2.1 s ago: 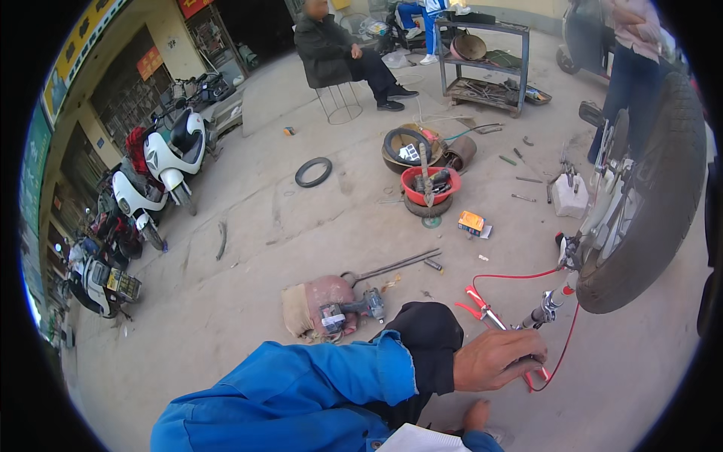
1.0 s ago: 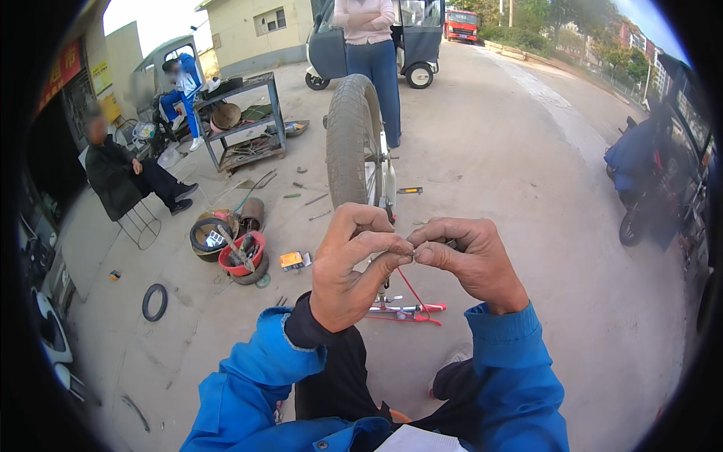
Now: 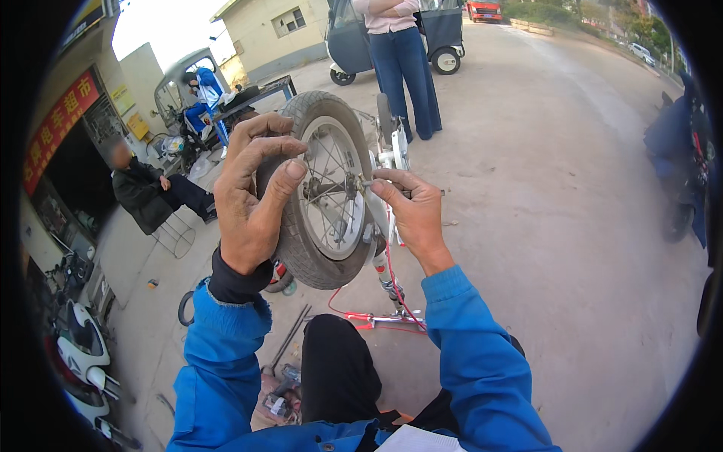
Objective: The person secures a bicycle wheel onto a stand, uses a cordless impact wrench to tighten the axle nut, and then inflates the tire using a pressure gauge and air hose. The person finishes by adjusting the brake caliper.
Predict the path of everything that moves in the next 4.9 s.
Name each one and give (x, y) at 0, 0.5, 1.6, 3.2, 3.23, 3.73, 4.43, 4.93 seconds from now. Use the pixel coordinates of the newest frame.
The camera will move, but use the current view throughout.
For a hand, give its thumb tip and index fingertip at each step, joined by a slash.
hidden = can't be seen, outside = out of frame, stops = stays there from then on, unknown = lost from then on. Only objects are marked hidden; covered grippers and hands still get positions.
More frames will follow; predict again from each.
right hand: (371, 186)/(373, 176) (365, 196)/(368, 180) (376, 192)/(372, 185) (396, 183)/(384, 166) (396, 184)/(384, 167) (395, 190)/(388, 173) stops

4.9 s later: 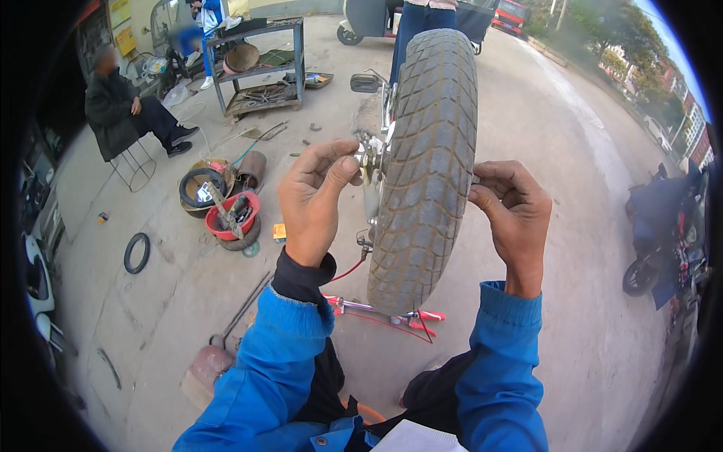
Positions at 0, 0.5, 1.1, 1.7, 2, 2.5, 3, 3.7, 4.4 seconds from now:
right hand: (469, 190)/(474, 170) (486, 184)/(485, 169) (493, 170)/(483, 180) (477, 188)/(480, 170) (472, 187)/(474, 169) (472, 181)/(468, 171) (476, 168)/(467, 179) (475, 171)/(464, 185) (494, 170)/(466, 192)

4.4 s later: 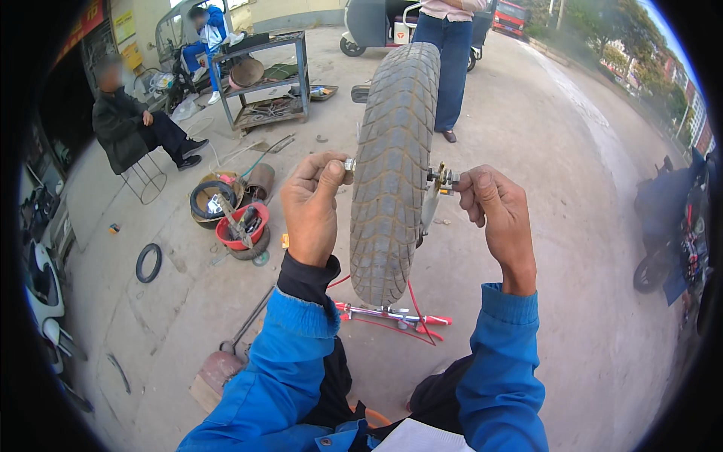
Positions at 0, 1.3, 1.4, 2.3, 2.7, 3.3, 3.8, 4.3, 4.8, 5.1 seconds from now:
silver axle nut: (456, 181) (449, 178) (451, 180) (455, 181) (456, 181) (445, 176) stops
silver axle nut: hidden (350, 167) (354, 166) (372, 161) (351, 165) hidden hidden hidden hidden hidden
right hand: (477, 169)/(455, 192) (447, 184)/(449, 171) (450, 185)/(451, 175) (476, 185)/(473, 167) (461, 186)/(459, 172) (444, 190)/(449, 165) (445, 189)/(445, 168) (447, 173)/(443, 178) (453, 170)/(454, 185) (453, 173)/(454, 187)

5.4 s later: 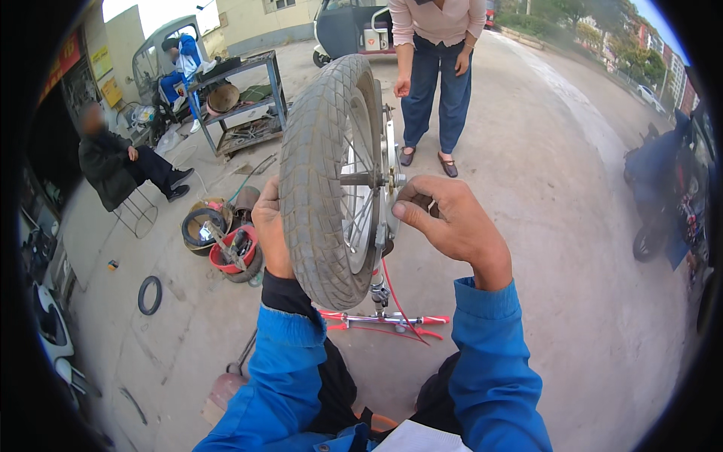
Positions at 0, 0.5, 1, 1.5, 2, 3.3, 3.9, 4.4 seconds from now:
left hand: (311, 187)/(306, 172) (298, 181)/(303, 173) (304, 181)/(306, 175) (303, 176)/(311, 171) (303, 174)/(312, 169) (310, 176)/(317, 171) (312, 173)/(315, 155) (287, 349)/(286, 346)
right hand: (401, 201)/(410, 191) (402, 218)/(411, 194) (404, 175)/(411, 183) (407, 164)/(407, 189) (412, 163)/(415, 186) (420, 165)/(425, 198) (431, 166)/(428, 178) (505, 238)/(500, 242)

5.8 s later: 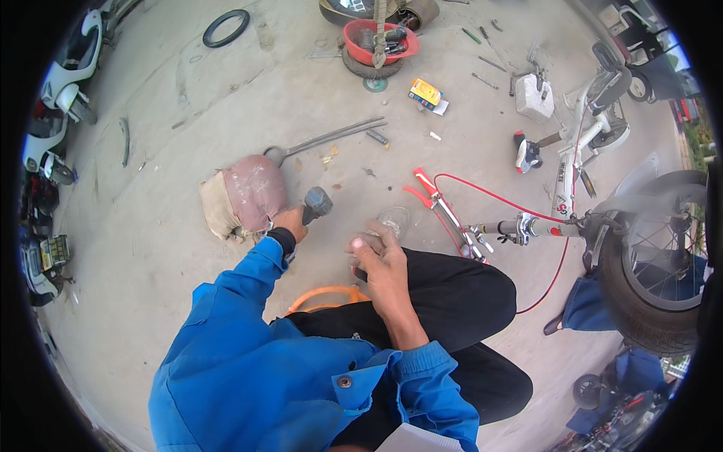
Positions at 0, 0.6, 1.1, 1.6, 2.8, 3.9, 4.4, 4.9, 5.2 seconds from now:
cordless impact wrench: (310, 210) (399, 247) (403, 239) (400, 235) outside (656, 365) (663, 345) stops
long metal socket: (377, 137) (377, 137) (377, 137) (377, 162) (527, 421) (663, 281) (658, 270) stops
left hand: (303, 227)/(304, 212) (354, 176)/(363, 161) (366, 155)/(375, 139) (368, 168)/(366, 166) (551, 369)/(532, 357) (653, 146)/(648, 127) (645, 135)/(650, 143) (662, 146)/(649, 143) (679, 149)/(656, 162)
right hand: (359, 241)/(369, 225) (391, 229)/(393, 229) (386, 231)/(386, 234) (384, 227)/(387, 224) (487, 413)/(526, 389) (634, 341)/(632, 304) (629, 325)/(633, 305) stops

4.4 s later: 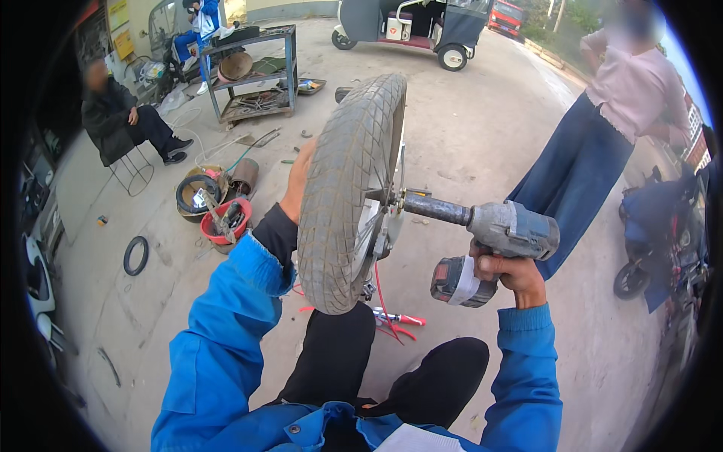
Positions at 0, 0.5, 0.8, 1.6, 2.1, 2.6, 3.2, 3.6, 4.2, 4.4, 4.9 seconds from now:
cordless impact wrench: (497, 246) (497, 244) (498, 247) (498, 245) (497, 247) (531, 315) (307, 379) (203, 316) (246, 223) (255, 218) (263, 197)
long metal socket: (434, 208) (435, 204) (436, 204) (438, 205) (450, 202) (510, 244) (214, 290) (234, 283) (299, 182) (313, 180) (325, 178)
left hand: (327, 154)/(348, 145) (343, 140)/(357, 141) (339, 129)/(361, 150) (336, 126)/(366, 143) (345, 121)/(360, 153) (271, 174)/(296, 172) (329, 430)/(291, 382) (204, 331)/(216, 309) (230, 204)/(257, 213) (242, 190)/(269, 206) (279, 200)/(268, 186)
right hand: (479, 264)/(477, 244) (479, 262)/(479, 246) (479, 261)/(479, 244) (481, 261)/(477, 242) (486, 263)/(477, 241) (518, 329)/(516, 296) (272, 439)/(271, 374) (281, 367)/(282, 338) (433, 134)/(422, 133) (425, 148)/(421, 140) (417, 154)/(415, 139)

